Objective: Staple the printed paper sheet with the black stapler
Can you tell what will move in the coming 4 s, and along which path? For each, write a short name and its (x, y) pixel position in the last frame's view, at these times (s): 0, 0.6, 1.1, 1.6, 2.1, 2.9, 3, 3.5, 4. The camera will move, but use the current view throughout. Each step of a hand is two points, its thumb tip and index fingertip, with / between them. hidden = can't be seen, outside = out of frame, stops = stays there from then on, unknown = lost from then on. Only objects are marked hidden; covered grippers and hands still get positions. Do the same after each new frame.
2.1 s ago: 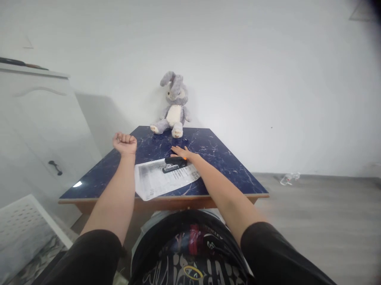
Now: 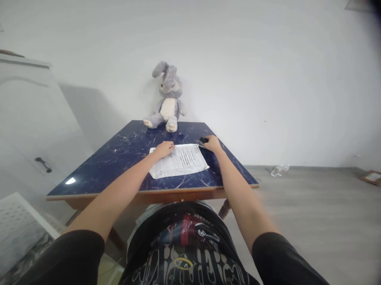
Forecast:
black stapler: (204, 142) (202, 144) (201, 146) (196, 146) (192, 147) (191, 148) (196, 146) (207, 143) (185, 156)
right hand: (204, 144)/(203, 141) (201, 147)/(199, 144) (199, 149)/(198, 148) (193, 146)/(195, 150) (190, 147)/(191, 151) (188, 148)/(190, 148) (190, 148)/(193, 146) (202, 141)/(206, 144) (178, 155)/(182, 156)

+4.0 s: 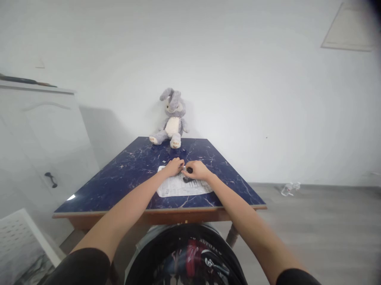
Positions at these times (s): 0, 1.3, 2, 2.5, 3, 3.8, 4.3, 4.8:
black stapler: (190, 173) (195, 172) (195, 169) (190, 162) (198, 161) (194, 171) stops
left hand: (182, 167)/(183, 168) (180, 166)/(184, 167) (179, 155)/(181, 158) (176, 153)/(185, 162) unknown
right hand: (183, 172)/(186, 173) (197, 161)/(201, 166) (193, 174)/(192, 169) (195, 161)/(187, 161) (194, 164)/(195, 161) (190, 162)/(190, 157) (194, 158)/(194, 157) (209, 163)/(210, 162)

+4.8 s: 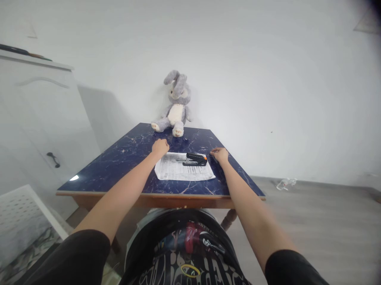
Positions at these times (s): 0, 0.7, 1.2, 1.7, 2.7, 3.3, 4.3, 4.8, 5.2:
left hand: (168, 146)/(168, 146) (162, 149)/(158, 146) (158, 149)/(158, 147) unknown

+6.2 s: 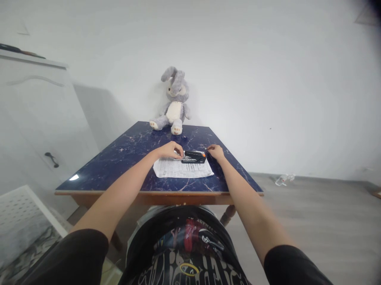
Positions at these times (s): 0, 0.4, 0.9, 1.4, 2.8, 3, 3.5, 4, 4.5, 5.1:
left hand: (181, 159)/(182, 158) (182, 160)/(183, 159) (177, 162)/(180, 160) (179, 160)/(180, 158) (184, 160)/(187, 160) (183, 158)/(187, 158) (182, 157)/(186, 158) (183, 159)/(185, 160) (185, 150)/(185, 151) (185, 150)/(185, 151)
right hand: (210, 152)/(207, 150) (209, 152)/(207, 150) (209, 152)/(207, 150) (193, 155)/(193, 152) stops

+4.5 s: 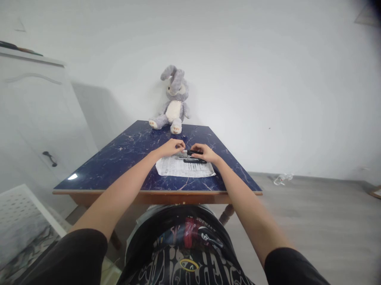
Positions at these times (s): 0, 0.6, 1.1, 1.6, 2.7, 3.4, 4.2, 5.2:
black stapler: (195, 156) (195, 156) (195, 156) (195, 156) (196, 156) (194, 156) (210, 147) (202, 150)
left hand: (184, 149)/(185, 150) (185, 150)/(184, 150) (184, 155)/(185, 153) (184, 159)/(185, 157) (179, 160)/(182, 158) (185, 158)/(186, 152) (175, 147)/(177, 148) (181, 150)/(182, 151)
right hand: (192, 155)/(191, 152) (191, 155)/(191, 152) (192, 155)/(191, 152) (192, 155)/(191, 153) (191, 155)/(191, 153) (191, 155)/(190, 151) (206, 145)/(205, 144) (197, 148)/(198, 152)

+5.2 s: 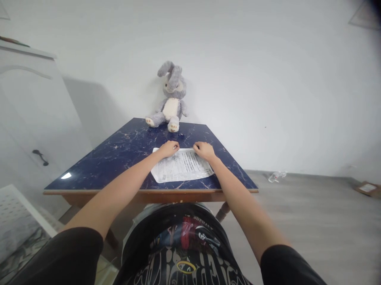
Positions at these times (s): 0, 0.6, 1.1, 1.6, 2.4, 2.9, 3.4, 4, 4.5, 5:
black stapler: (199, 148) (203, 152) (208, 151) (186, 156) (198, 158) (157, 155) (186, 157) stops
printed paper sheet: (181, 165) (180, 166) (181, 166) (178, 168) (187, 167) (147, 168) (177, 164) (181, 164) stops
left hand: (178, 148)/(179, 150) (177, 150)/(178, 151) (177, 151)/(179, 152) (178, 152)/(179, 153) (161, 135)/(161, 137) (127, 123)/(125, 126) (165, 133)/(164, 135) (175, 150)/(177, 152) (174, 150)/(177, 151) (168, 133)/(171, 141)
right hand: (195, 146)/(195, 151) (191, 151)/(194, 153) (203, 157)/(206, 153) (181, 157)/(185, 154) (192, 148)/(192, 145) (154, 146)/(154, 141) (184, 148)/(184, 144) (191, 159)/(184, 152) (186, 155)/(182, 150) (192, 154)/(186, 149)

